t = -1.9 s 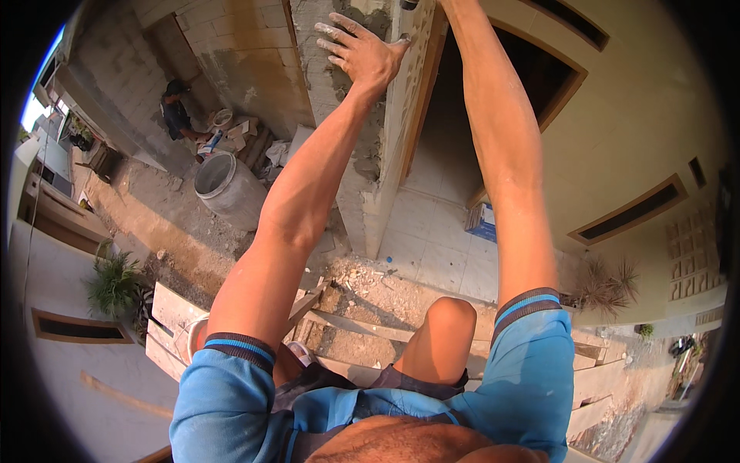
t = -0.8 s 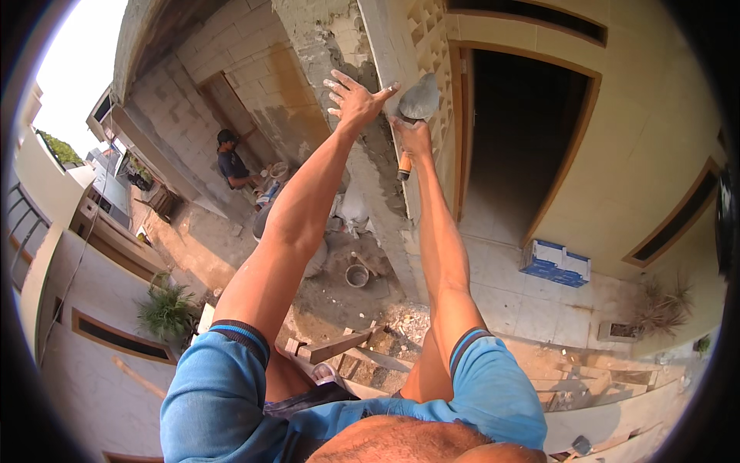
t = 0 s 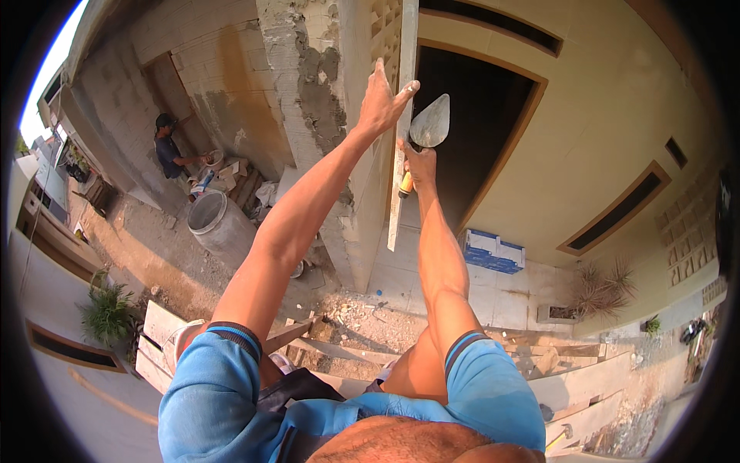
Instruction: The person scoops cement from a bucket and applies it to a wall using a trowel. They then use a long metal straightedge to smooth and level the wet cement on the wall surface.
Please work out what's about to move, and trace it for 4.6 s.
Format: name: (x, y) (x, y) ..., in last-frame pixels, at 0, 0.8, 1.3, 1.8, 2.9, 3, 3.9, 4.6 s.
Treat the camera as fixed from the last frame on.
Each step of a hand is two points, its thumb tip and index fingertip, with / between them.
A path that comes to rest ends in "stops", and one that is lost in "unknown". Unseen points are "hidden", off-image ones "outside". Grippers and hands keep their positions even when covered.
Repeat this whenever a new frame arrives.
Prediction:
pointed trowel with orange handle: (424, 135) (415, 111) (313, 164) (319, 158) (302, 239) (303, 240) (301, 225) (367, 200)
long metal straightedge: (405, 110) (255, 242) (270, 241) (289, 215) (299, 271) (298, 271) (316, 215) (338, 190)
left hand: (416, 87)/(378, 62) (269, 250)/(270, 240) (272, 241)/(276, 234) (301, 255)/(306, 243) (277, 242)/(285, 250) (277, 242)/(284, 248) (270, 227)/(276, 222) (299, 256)/(301, 253)
right hand: (399, 140)/(405, 148) (402, 97)/(382, 101) (272, 93)/(266, 89) (284, 157)/(284, 157) (288, 277)/(281, 259) (289, 278)/(281, 259) (307, 239)/(288, 220) (387, 113)/(353, 119)

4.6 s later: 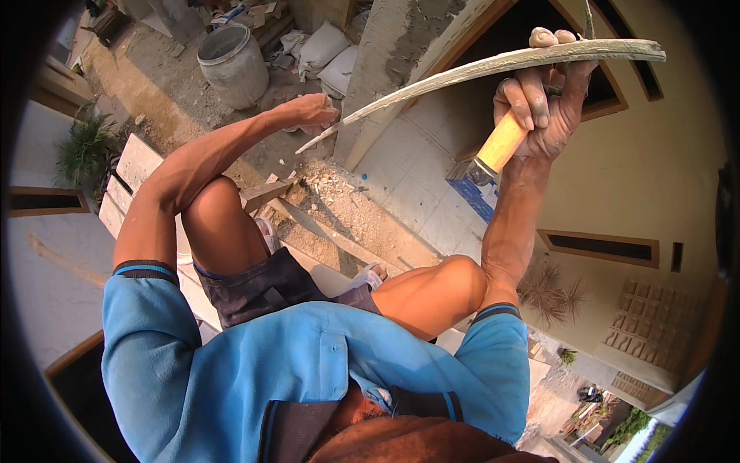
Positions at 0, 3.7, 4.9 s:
pointed trowel with orange handle: (515, 125) (511, 12) outside
long metal straightedge: (445, 79) (460, 29) outside
right hand: (592, 72)/(565, 48) outside outside

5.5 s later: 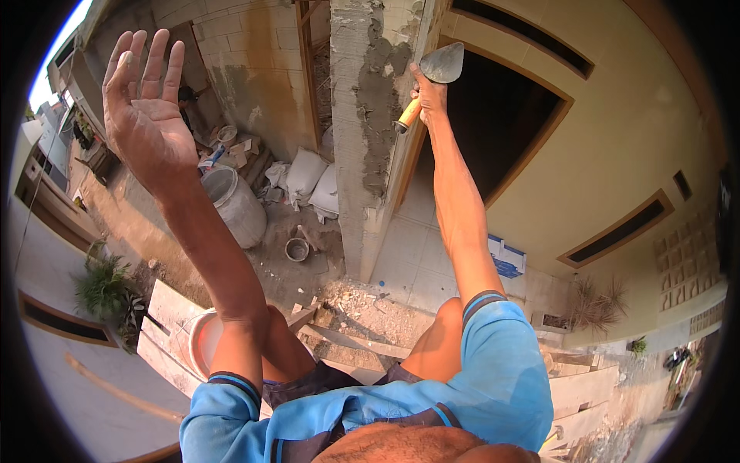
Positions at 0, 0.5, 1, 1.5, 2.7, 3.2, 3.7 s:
pointed trowel with orange handle: (434, 75) (436, 79) (438, 78) (434, 76) (386, 152) (371, 234) (349, 249)
long metal straightedge: (419, 69) (411, 86) (420, 60) (415, 62) (337, 144) (318, 210) (289, 224)
left hand: (121, 64)/(129, 43) (113, 78)/(121, 56) (111, 81)/(123, 57) (199, 41)/(208, 29) (257, 38)/(288, 44) (220, 61)/(245, 69) (213, 91)/(210, 95)
right hand: (409, 66)/(420, 68) (413, 68)/(423, 73) (412, 69)/(423, 73) (410, 68)/(422, 73) (352, 180)/(361, 169) (354, 257)/(360, 260) (328, 273)/(339, 279)

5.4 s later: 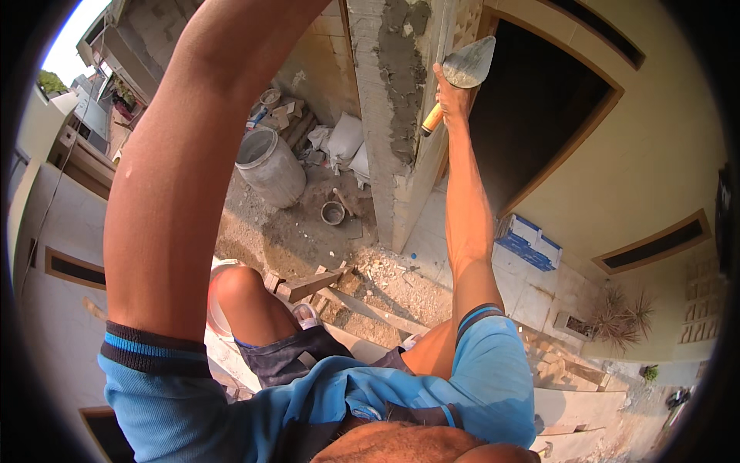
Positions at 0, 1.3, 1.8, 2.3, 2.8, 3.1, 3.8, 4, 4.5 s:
pointed trowel with orange handle: (460, 73) (475, 47) (473, 40) (472, 40) (473, 35) (470, 37) (475, 45) stops
long metal straightedge: (437, 64) outside outside outside (449, 13) (446, 25) (454, 19) (454, 17) outside
right hand: (438, 63)/(442, 73) (445, 40)/(451, 46) (445, 32)/(449, 38) (442, 36)/(449, 39) (441, 30)/(446, 35) (433, 35)/(445, 48) (440, 36)/(454, 39) stops

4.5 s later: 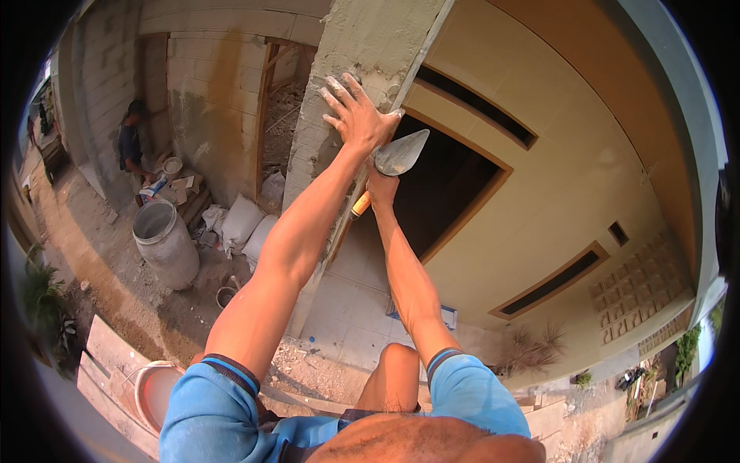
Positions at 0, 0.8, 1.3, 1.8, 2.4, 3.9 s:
pointed trowel with orange handle: (393, 162) (458, 69) (454, 55) (457, 57) (460, 58) (384, 284)
long metal straightedge: (398, 106) (415, 83) (411, 83) (418, 75) (413, 86) (374, 120)
left hand: (401, 117)/(344, 78) (401, 119)/(346, 78) (404, 118)/(345, 76) (404, 120)/(346, 77) (407, 120)/(349, 77) (385, 105)/(330, 69)
right hand: (367, 159)/(374, 159) (436, 52)/(437, 57) (429, 42)/(438, 47) (430, 43)/(439, 50) (432, 43)/(441, 51) (378, 271)/(381, 275)

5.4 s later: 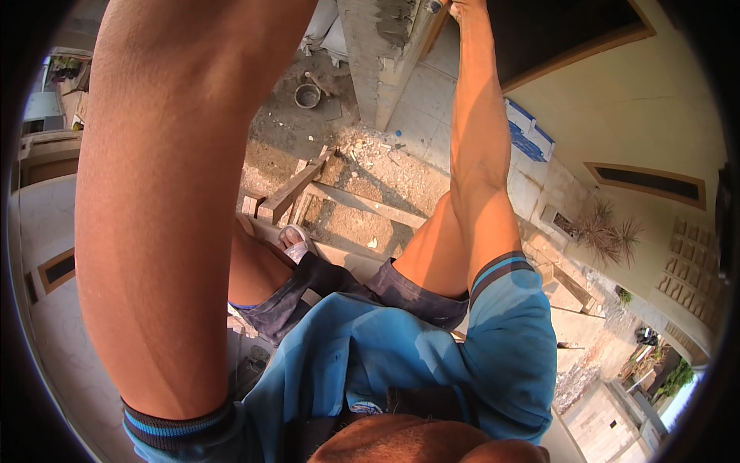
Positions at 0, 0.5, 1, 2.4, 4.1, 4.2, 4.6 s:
pointed trowel with orange handle: (437, 6) (436, 4) outside hidden hidden hidden hidden
long metal straightedge: (416, 35) (415, 36) outside hidden hidden hidden hidden

